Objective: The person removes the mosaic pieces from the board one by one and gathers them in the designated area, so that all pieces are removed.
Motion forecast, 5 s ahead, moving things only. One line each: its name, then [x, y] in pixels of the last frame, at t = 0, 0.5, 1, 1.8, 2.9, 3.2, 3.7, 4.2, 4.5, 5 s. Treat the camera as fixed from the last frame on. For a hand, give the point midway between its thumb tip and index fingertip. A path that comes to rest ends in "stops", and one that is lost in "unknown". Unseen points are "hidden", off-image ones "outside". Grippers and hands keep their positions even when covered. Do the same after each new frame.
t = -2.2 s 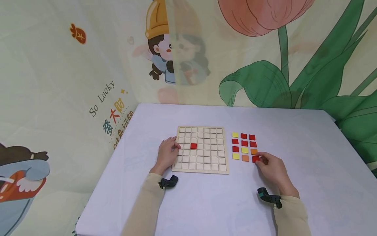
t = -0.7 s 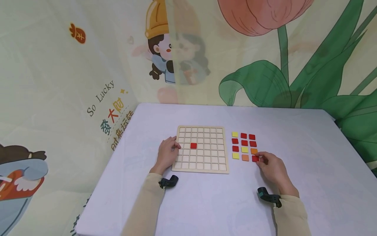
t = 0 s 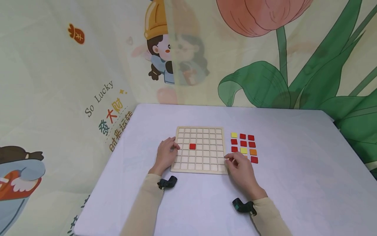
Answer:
right hand: [225, 160] [213, 164] [205, 162] [199, 150] [192, 147] [192, 147] [192, 147] [191, 148] [191, 147] [195, 145]

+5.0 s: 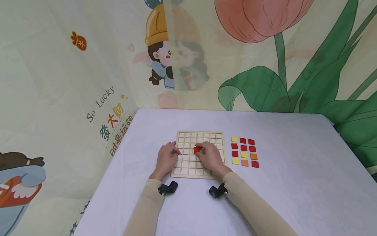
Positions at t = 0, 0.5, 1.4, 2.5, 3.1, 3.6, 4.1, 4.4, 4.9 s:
red square mosaic tile: [197, 150] [199, 154] [213, 163] [235, 169] stops
right hand: [195, 149] [198, 153] [212, 163] [234, 168] [236, 170] [236, 171] [236, 168] stops

